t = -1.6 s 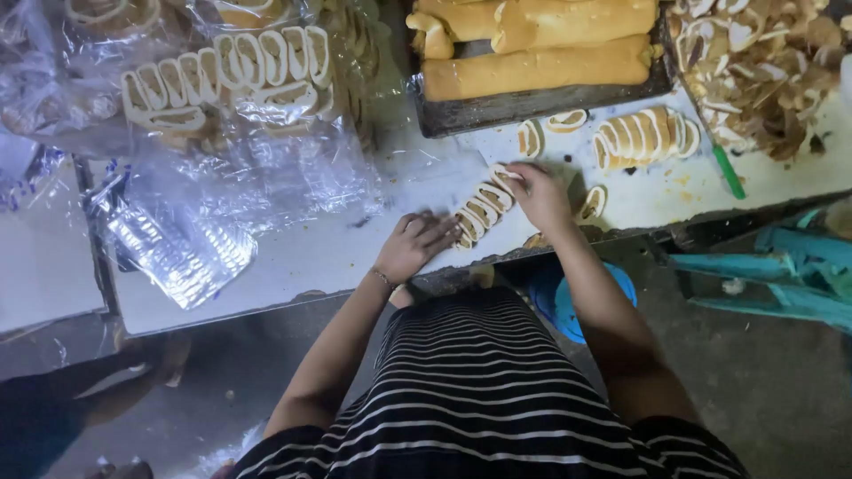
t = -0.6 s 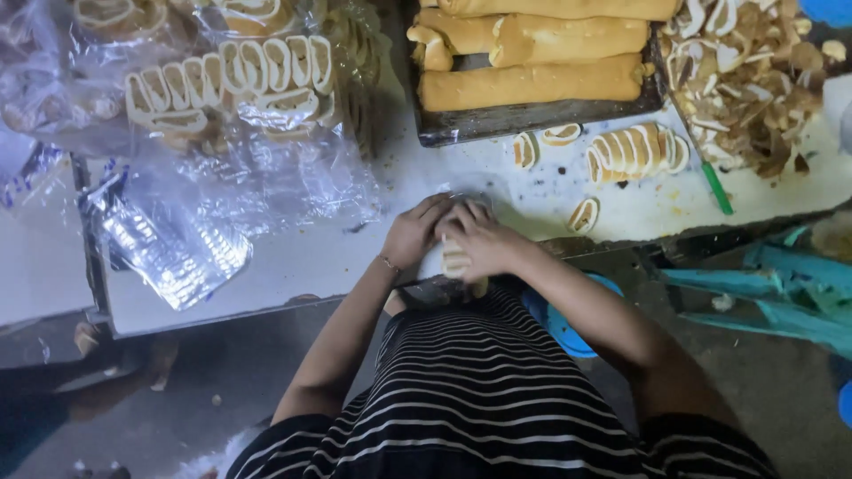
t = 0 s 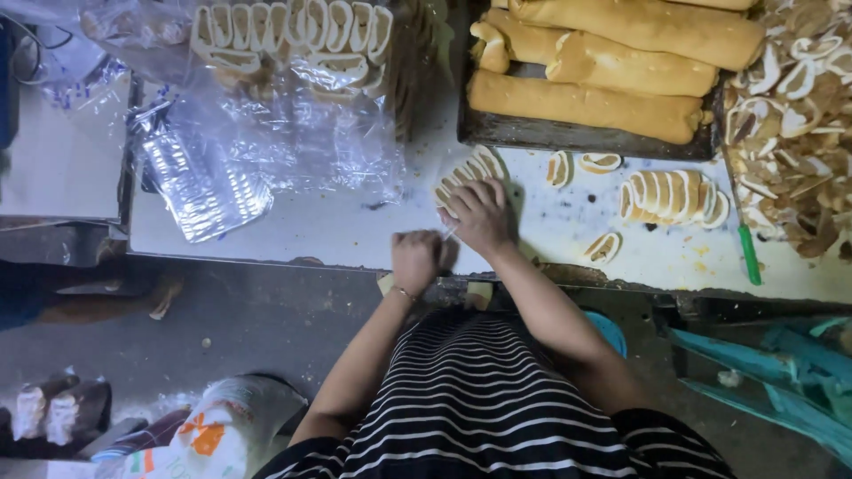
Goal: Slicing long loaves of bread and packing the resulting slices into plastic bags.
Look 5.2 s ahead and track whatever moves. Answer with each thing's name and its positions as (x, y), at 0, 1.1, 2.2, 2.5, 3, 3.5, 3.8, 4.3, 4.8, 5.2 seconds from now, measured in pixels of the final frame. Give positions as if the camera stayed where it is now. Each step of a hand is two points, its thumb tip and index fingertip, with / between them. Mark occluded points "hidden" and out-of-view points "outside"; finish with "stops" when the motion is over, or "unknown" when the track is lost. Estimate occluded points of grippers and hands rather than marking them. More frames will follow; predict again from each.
row of bread slices: (469, 181) hidden (338, 24) stops
clear plastic bag: (463, 193) (449, 183) (334, 55) stops
row of bread slices: (643, 194) (643, 194) (643, 194) (643, 194) (643, 194) (627, 195) (535, 217) (522, 219) stops
clear plastic bag: hidden hidden (366, 206) (479, 215) (476, 172) stops
single bread slice: (600, 161) (600, 161) (600, 161) (600, 161) (600, 161) (600, 161) (600, 161) (597, 161) (549, 207) hidden
single bread slice: (603, 247) (603, 247) (603, 247) (603, 247) (529, 212) hidden hidden hidden hidden hidden
left hand: (445, 248)/(439, 244) (421, 186)/(436, 172) (342, 174)/(340, 171) (485, 159)/(493, 162) (510, 258)/(541, 223) (530, 258)/(535, 186) (525, 242)/(525, 185) (520, 236)/(522, 189) (472, 227)/(480, 219) (482, 211)/(481, 208)
right hand: (443, 206)/(451, 202) (454, 205)/(450, 197) (345, 191)/(342, 187) (524, 225)/(522, 237) (588, 198)/(592, 182) (605, 197)/(630, 175) (534, 216)/(550, 207) (573, 185)/(573, 169) (552, 209)/(551, 198) (493, 259)/(512, 203)

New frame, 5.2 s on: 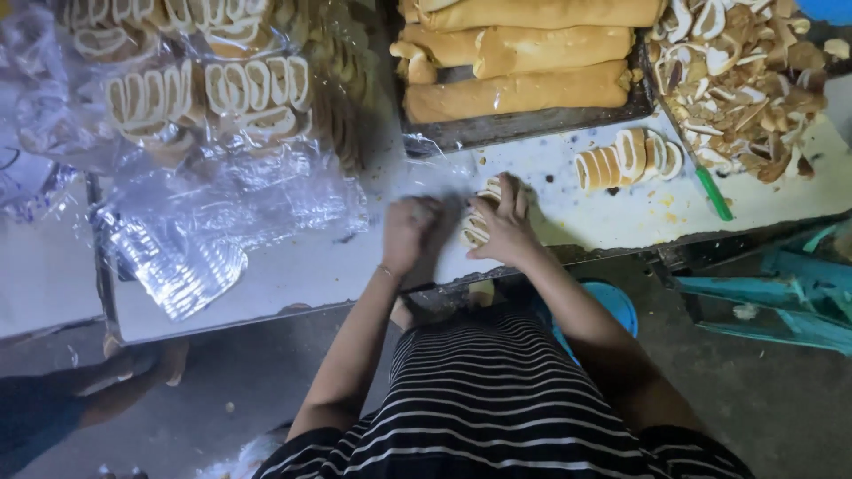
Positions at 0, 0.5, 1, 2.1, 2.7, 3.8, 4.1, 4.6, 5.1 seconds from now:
row of bread slices: (485, 213) (440, 249) (440, 180) (446, 221) (244, 65) stops
clear plastic bag: (437, 180) (444, 222) (441, 194) (443, 216) (264, 98) (246, 103) stops
row of bread slices: (602, 166) (602, 166) (602, 166) (602, 166) (602, 166) (610, 158) (576, 162) (505, 215) (518, 214)
clear plastic bag: hidden hidden hidden hidden (141, 245) (420, 119) (418, 182) (424, 189) (424, 189)
left hand: (446, 217)/(444, 215) (428, 241)/(428, 233) (424, 255)/(418, 254) (421, 227)/(435, 208) (157, 272)/(168, 266) (420, 170)/(451, 165) (436, 202)/(443, 202) (488, 227)/(479, 218) (518, 228)/(514, 178)
right hand: (469, 261)/(473, 203) (437, 276)/(434, 231) (404, 204)/(416, 199) (465, 232)/(458, 224) (225, 139)/(232, 133) (594, 183)/(577, 172) (570, 190)/(568, 142) (515, 227)/(529, 208) (512, 215)/(526, 201)

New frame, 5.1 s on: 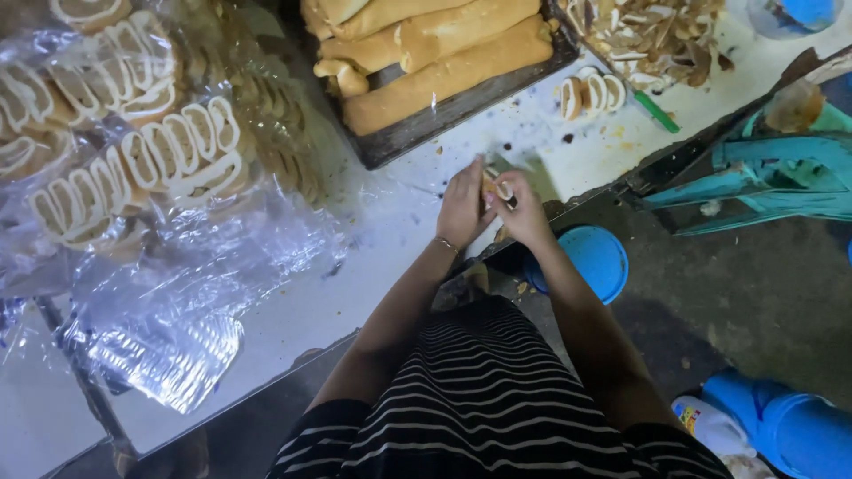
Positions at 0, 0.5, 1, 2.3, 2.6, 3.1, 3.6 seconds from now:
row of bread slices: (494, 190) (490, 181) (479, 195) (450, 211) (435, 170) (438, 175) (443, 195)
clear plastic bag: (406, 200) (406, 200) (406, 200) (414, 204) (434, 179) (441, 182) (442, 204)
single bread slice: (570, 97) (570, 97) (570, 97) (570, 97) (570, 97) (570, 97) (448, 162)
left hand: (498, 202)/(481, 157) (499, 202)/(470, 166) (447, 232)/(453, 215) (434, 231)/(425, 222) (438, 234)/(432, 234) (419, 218)/(419, 223) (420, 210)/(421, 176)
right hand: (490, 192)/(498, 175) (490, 188)/(495, 166) (509, 166)/(515, 138) (450, 250)/(441, 205) (419, 201)/(423, 185) (476, 173)/(468, 155) (466, 166)/(470, 146)

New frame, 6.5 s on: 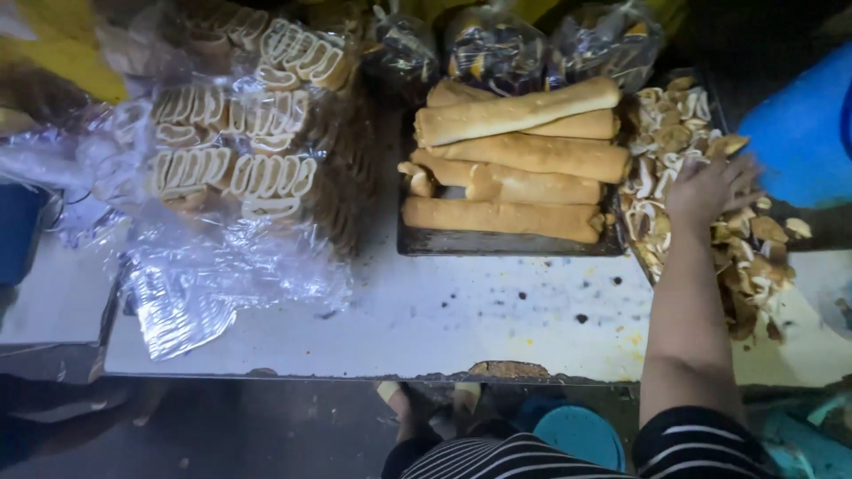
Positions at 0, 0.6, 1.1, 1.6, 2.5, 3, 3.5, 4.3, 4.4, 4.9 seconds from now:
long bread loaf: (516, 112) (524, 108) (589, 140) (510, 338) (486, 339) stops
long bread loaf: (546, 120) (546, 120) (546, 120) (546, 120) (546, 120) (534, 113) (501, 207) (483, 345) (485, 346) (503, 228)
right hand: (693, 154)/(724, 152) (423, 151)/(412, 111) (649, 137)/(662, 118) (589, 325)/(611, 324) (330, 61)/(335, 18) (447, 99)/(444, 87) (669, 224)/(598, 216) (577, 363)/(598, 339) (575, 361)/(601, 336) (621, 144)/(651, 153)

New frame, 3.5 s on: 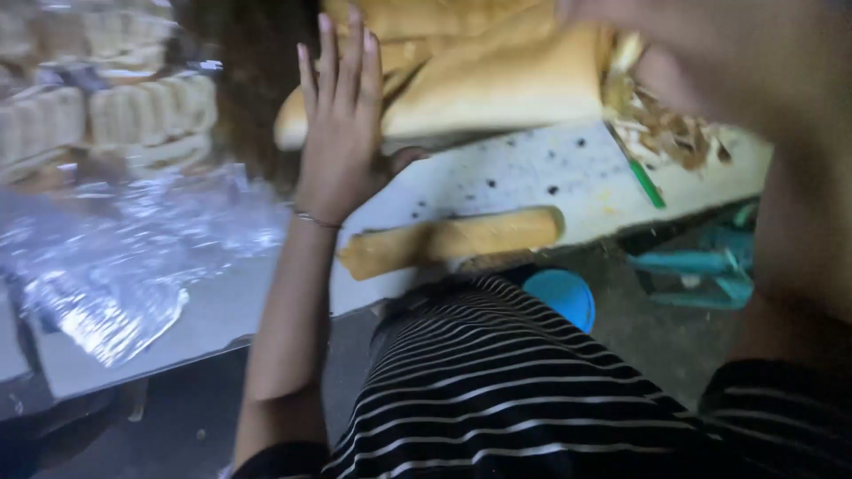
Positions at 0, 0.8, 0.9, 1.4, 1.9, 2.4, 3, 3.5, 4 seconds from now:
long bread loaf: (459, 87) (462, 246) (465, 247) (456, 116) (458, 117) (461, 117) (461, 117) (461, 117) (495, 143)
long bread loaf: (456, 13) (456, 13) (456, 13) (452, 3) (587, 61) (465, 245) (461, 235) (456, 239) (459, 245)
left hand: (416, 167)/(375, 62) (471, 261)/(473, 220) (461, 263)/(458, 225) (445, 163)/(450, 123) (440, 109)/(405, 51) (435, 257)/(440, 223) (459, 233)/(464, 212) (466, 256)/(467, 206) (399, 184)/(387, 148)
right hand: (667, 57)/(587, 66) (556, 237)/(571, 208) (554, 236)/(574, 205) outside (638, 88)/(750, 55) (579, 234)/(578, 216) (568, 206)/(566, 189) (565, 171)/(578, 152) (571, 141)/(597, 108)

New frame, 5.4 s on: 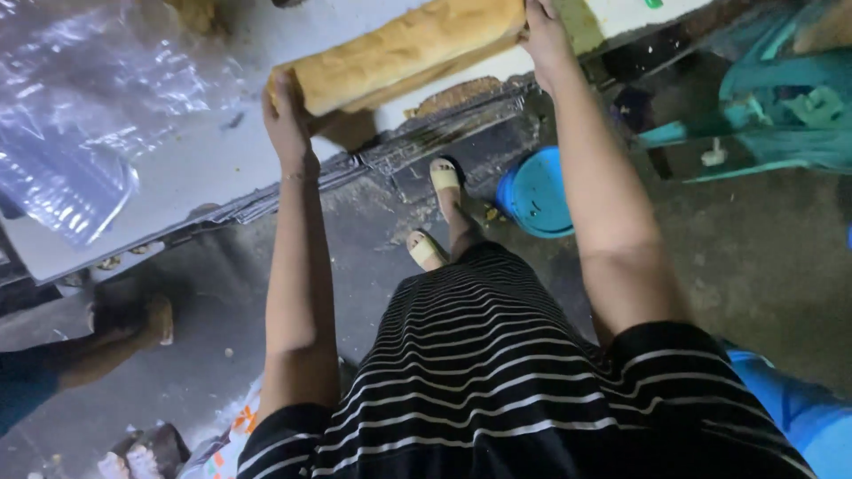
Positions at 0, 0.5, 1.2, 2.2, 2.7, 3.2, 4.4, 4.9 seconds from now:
green-handled knife: outside outside outside (552, 52) (561, 70) (549, 36) (528, 61) (517, 76)
left hand: (281, 74)/(284, 68) (282, 73)/(279, 75) outside outside outside outside stops
right hand: outside (531, 10)/(522, 14) outside (554, 110)/(562, 100) (562, 120)/(564, 108) (550, 87)/(548, 81) (530, 111)/(537, 93) (524, 134)/(523, 109)

